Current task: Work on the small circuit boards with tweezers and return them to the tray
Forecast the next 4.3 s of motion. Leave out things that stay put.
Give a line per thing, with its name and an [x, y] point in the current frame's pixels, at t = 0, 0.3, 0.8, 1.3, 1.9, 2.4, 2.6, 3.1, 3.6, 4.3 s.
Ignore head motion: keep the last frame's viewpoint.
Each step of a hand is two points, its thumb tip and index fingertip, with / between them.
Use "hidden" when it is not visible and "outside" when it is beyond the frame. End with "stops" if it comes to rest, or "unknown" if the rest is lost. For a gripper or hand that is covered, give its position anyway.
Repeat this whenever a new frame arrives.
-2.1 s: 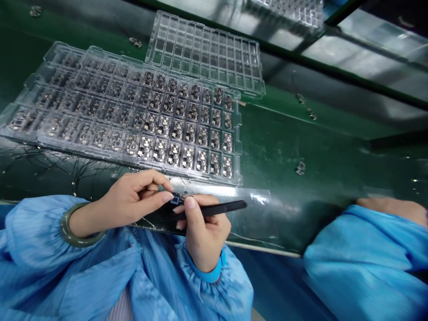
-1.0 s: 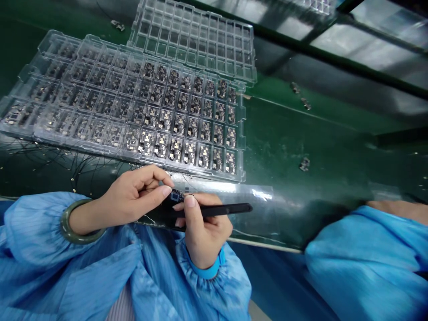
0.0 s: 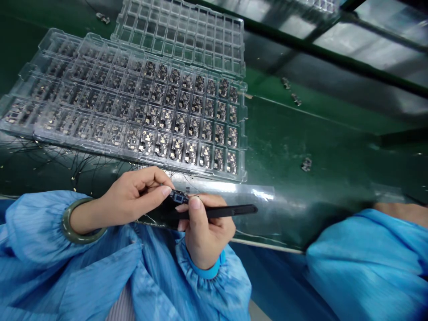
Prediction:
black tweezers: [221, 212] [252, 223] [229, 189] [231, 202] [263, 227] [209, 204] [212, 205] [234, 200] [230, 201] hidden
left hand: [169, 189]/[169, 195] [165, 187]/[165, 192] [170, 196]/[167, 200] [169, 196]/[166, 201] [170, 193]/[167, 198] [170, 188]/[166, 198] [170, 191]/[167, 198] [168, 198]/[171, 200] stops
right hand: [192, 197]/[187, 199] [250, 218]/[242, 198] [199, 181]/[205, 171] [194, 190]/[203, 179] [250, 208]/[223, 204] [186, 191]/[183, 194] [198, 191]/[191, 193] [218, 195]/[220, 188] [201, 190]/[208, 189] unknown

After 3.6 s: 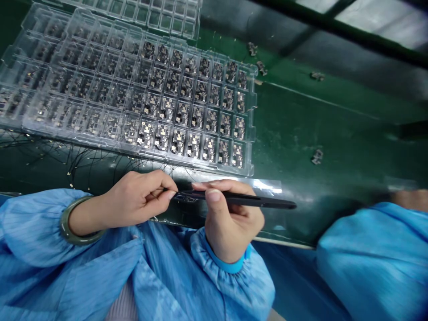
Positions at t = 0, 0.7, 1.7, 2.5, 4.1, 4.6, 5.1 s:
black tweezers: [237, 199] hidden [230, 208] hidden [237, 224] stops
small circuit board with wire: [187, 197] [181, 197] [180, 195] [182, 198] [183, 194] [184, 192] [183, 189]
left hand: [169, 194]/[171, 196] [168, 191]/[166, 196] [168, 188]/[165, 193] [169, 191]/[166, 196] [170, 187]/[172, 191] [170, 184]/[174, 188] [169, 179]/[172, 181]

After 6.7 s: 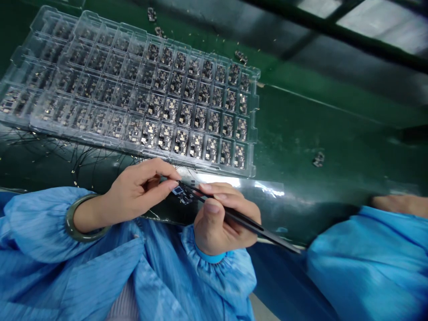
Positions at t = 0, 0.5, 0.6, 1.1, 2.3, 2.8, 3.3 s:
black tweezers: [238, 218] [238, 221] [237, 221] [226, 251] [198, 235] [185, 232] [339, 166]
small circuit board with wire: [183, 193] [182, 195] [182, 195] [183, 193] [179, 204] [177, 202] [184, 220]
small circuit board: [318, 160] [318, 160] [318, 160] [318, 160] [318, 160] [318, 160] [327, 158]
left hand: [172, 183]/[179, 181] [173, 184]/[176, 183] [173, 183]/[176, 183] [172, 183]/[173, 183] [172, 196]/[168, 196] [168, 195]/[172, 200] [169, 200]/[174, 208]
right hand: [208, 197]/[214, 197] [207, 199]/[211, 199] [208, 199]/[212, 198] [188, 205]/[196, 206] [178, 206]/[178, 206] [174, 208]/[175, 205] [366, 149]/[335, 161]

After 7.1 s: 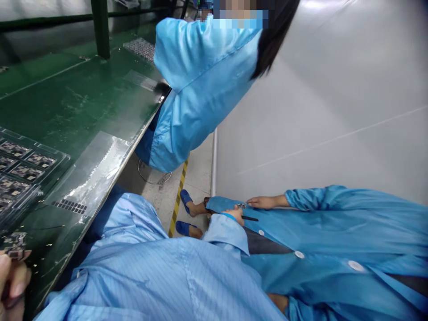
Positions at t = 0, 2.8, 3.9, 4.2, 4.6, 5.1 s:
black tweezers: hidden hidden [15, 141] outside outside outside
small circuit board with wire: hidden [24, 252] outside hidden hidden hidden

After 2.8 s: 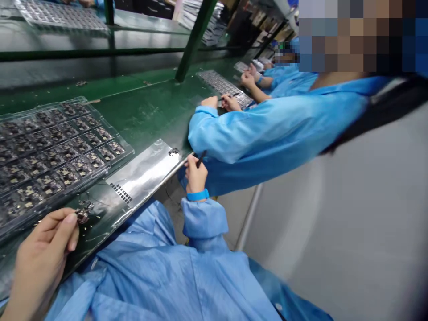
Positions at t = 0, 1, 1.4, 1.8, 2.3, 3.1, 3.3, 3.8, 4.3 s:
black tweezers: hidden [136, 137] [14, 101] outside outside [154, 169] [148, 170] [140, 171] [140, 169]
small circuit board with wire: [84, 215] [101, 124] hidden hidden hidden hidden hidden hidden hidden
left hand: [82, 212]/[78, 213] [60, 217]/[27, 196] outside outside [9, 239]/[15, 231] [106, 222]/[107, 206] [132, 217]/[131, 197] [132, 214]/[131, 194] unknown

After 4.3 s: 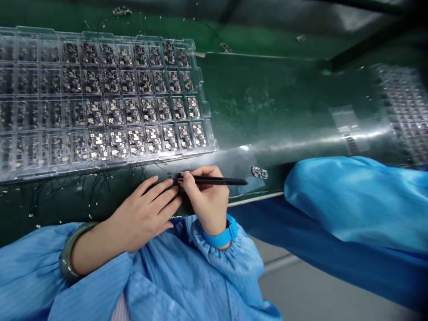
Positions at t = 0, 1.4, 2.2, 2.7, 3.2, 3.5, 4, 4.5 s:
black tweezers: [213, 180] [226, 181] [226, 178] [224, 183] [242, 197] [216, 202] [208, 185] [210, 184]
small circuit board with wire: hidden hidden outside [6, 180] [121, 209] [165, 218] [162, 193] [160, 187]
right hand: [185, 172]/[191, 176] [197, 169]/[206, 168] [195, 171]/[203, 168] [194, 173]/[200, 174] [269, 189]/[227, 190] [199, 195]/[179, 191] [179, 178]/[172, 183] [181, 173]/[174, 178]

